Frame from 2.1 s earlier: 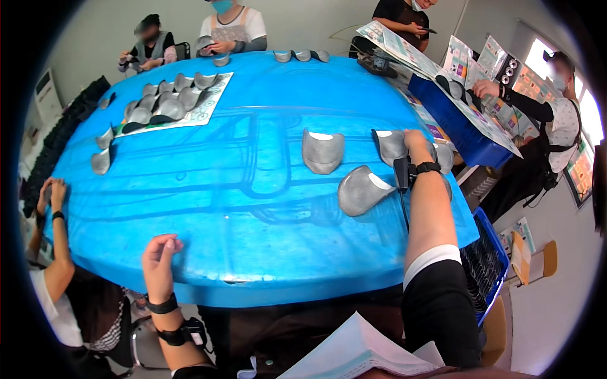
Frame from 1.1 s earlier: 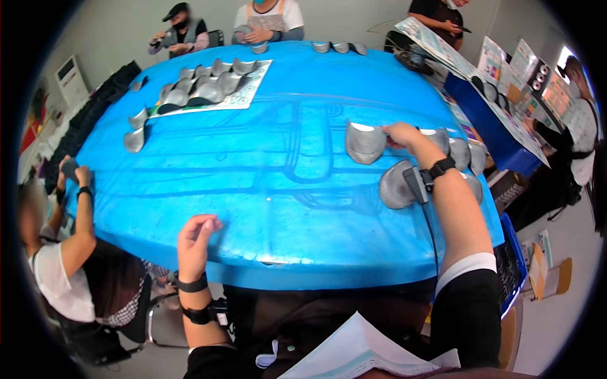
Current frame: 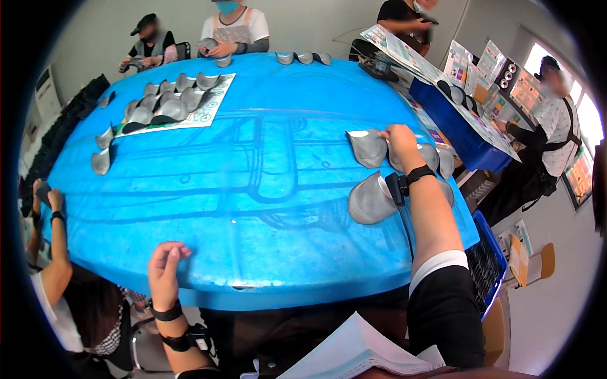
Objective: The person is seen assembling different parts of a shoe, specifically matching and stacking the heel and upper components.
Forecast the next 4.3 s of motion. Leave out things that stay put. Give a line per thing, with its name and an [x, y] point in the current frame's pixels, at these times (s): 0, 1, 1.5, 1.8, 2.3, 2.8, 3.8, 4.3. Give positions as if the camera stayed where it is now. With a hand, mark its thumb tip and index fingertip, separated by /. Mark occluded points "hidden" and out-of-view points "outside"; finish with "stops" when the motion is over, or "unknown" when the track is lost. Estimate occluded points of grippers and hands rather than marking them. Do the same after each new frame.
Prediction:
gray heel piece with white patch: [372, 198] [372, 198] [372, 198] [367, 190] [433, 194] [443, 197] [440, 192] [441, 192]
gray heel piece with white patch: [446, 193] [457, 198] [468, 201] stops
right hand: [380, 129]/[390, 135] [449, 196]/[474, 180] [436, 182]/[463, 169] [382, 190]/[399, 174] [449, 186]/[445, 182] [435, 195]/[448, 185] [428, 200]/[435, 199] [431, 198]/[435, 200]

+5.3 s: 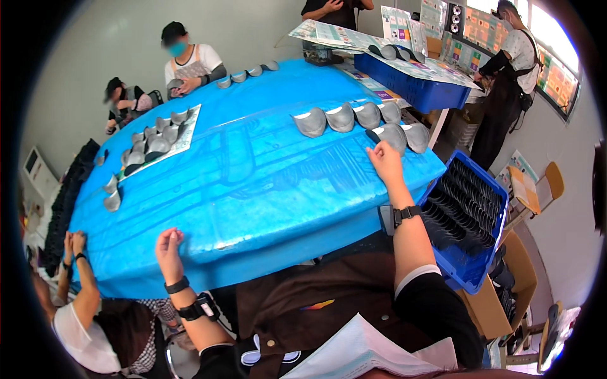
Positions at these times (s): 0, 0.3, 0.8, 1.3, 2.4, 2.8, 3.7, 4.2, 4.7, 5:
left hand: [171, 230]/[174, 226] [176, 232]/[176, 227] [179, 234]/[176, 235] [180, 233]/[177, 234] outside outside [274, 250]/[278, 246] [280, 255]/[283, 252] stops
right hand: [370, 147]/[380, 150] [366, 151]/[374, 155] [365, 151]/[374, 156] [365, 150]/[373, 154] outside outside [306, 240]/[304, 239] [304, 246]/[304, 246] stops

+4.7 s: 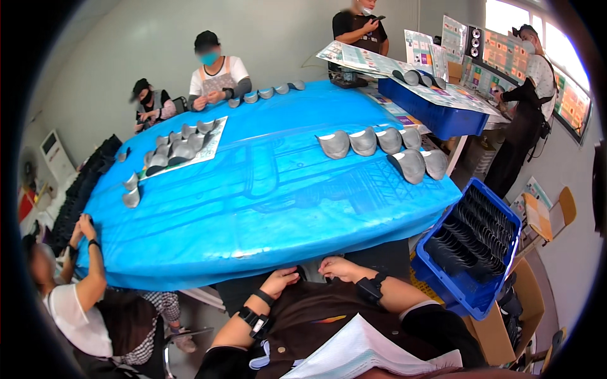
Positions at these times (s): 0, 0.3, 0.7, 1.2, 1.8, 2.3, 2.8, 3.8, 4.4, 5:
left hand: [295, 271]/[296, 266] [296, 274]/[298, 266] [300, 282]/[303, 280] [302, 283]/[309, 270] [303, 282]/[311, 273] [304, 282]/[311, 278] [303, 281]/[311, 276] [301, 279]/[310, 275] stops
right hand: [319, 268]/[319, 267] [319, 267]/[319, 266] [314, 284]/[305, 280] [309, 271]/[306, 265] [311, 274]/[309, 270] [311, 278]/[312, 275] [311, 276]/[311, 272] [310, 277]/[308, 274] [311, 271]/[309, 267] [310, 277]/[307, 271]

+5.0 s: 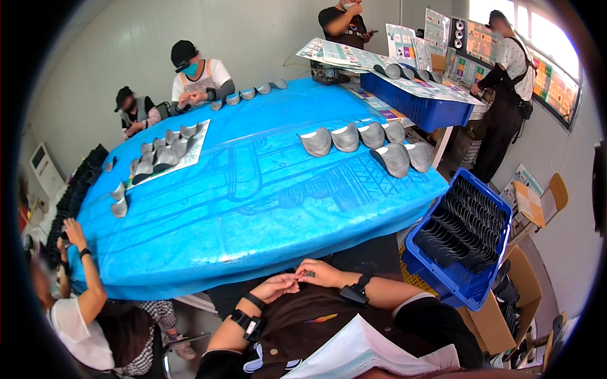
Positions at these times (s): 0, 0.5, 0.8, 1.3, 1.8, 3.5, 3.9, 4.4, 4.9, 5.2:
gray heel piece with white patch: [380, 70] [380, 70] [380, 70] [380, 70] [393, 71] [391, 68] [365, 110] [326, 169] stops
gray heel piece with white patch: [394, 71] [394, 71] [394, 71] [394, 71] [408, 65] [413, 71] [392, 112] [362, 165] stops
left hand: [289, 278]/[299, 274] [293, 280]/[294, 282] [289, 290]/[289, 290] [297, 256]/[299, 256] [302, 248]/[305, 248] [296, 250]/[301, 251] [286, 271]/[292, 271] [268, 276]/[277, 273] [274, 271]/[283, 268] [284, 273]/[293, 270]
right hand: [300, 277]/[297, 271] [313, 277]/[309, 274] [388, 155]/[388, 153] [399, 92]/[405, 89] [417, 105]/[417, 104] [404, 58]/[404, 59] [380, 95]/[383, 96] [344, 161]/[348, 163] [354, 176]/[374, 152] [356, 182]/[364, 147]

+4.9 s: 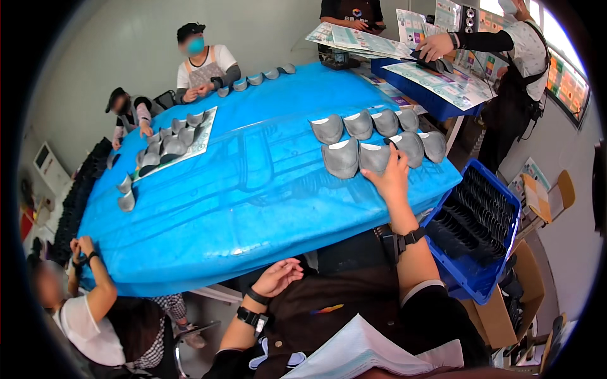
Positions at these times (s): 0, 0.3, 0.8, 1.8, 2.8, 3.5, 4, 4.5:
left hand: [287, 262]/[296, 259] [298, 264]/[307, 260] [300, 261]/[309, 258] [290, 261]/[299, 258] [312, 248]/[317, 243] [313, 253]/[316, 248] stops
right hand: [368, 166]/[389, 142] [370, 171]/[378, 136] [336, 178]/[353, 139] [341, 167]/[337, 162] [317, 244]/[314, 239] [315, 252]/[313, 249] stops

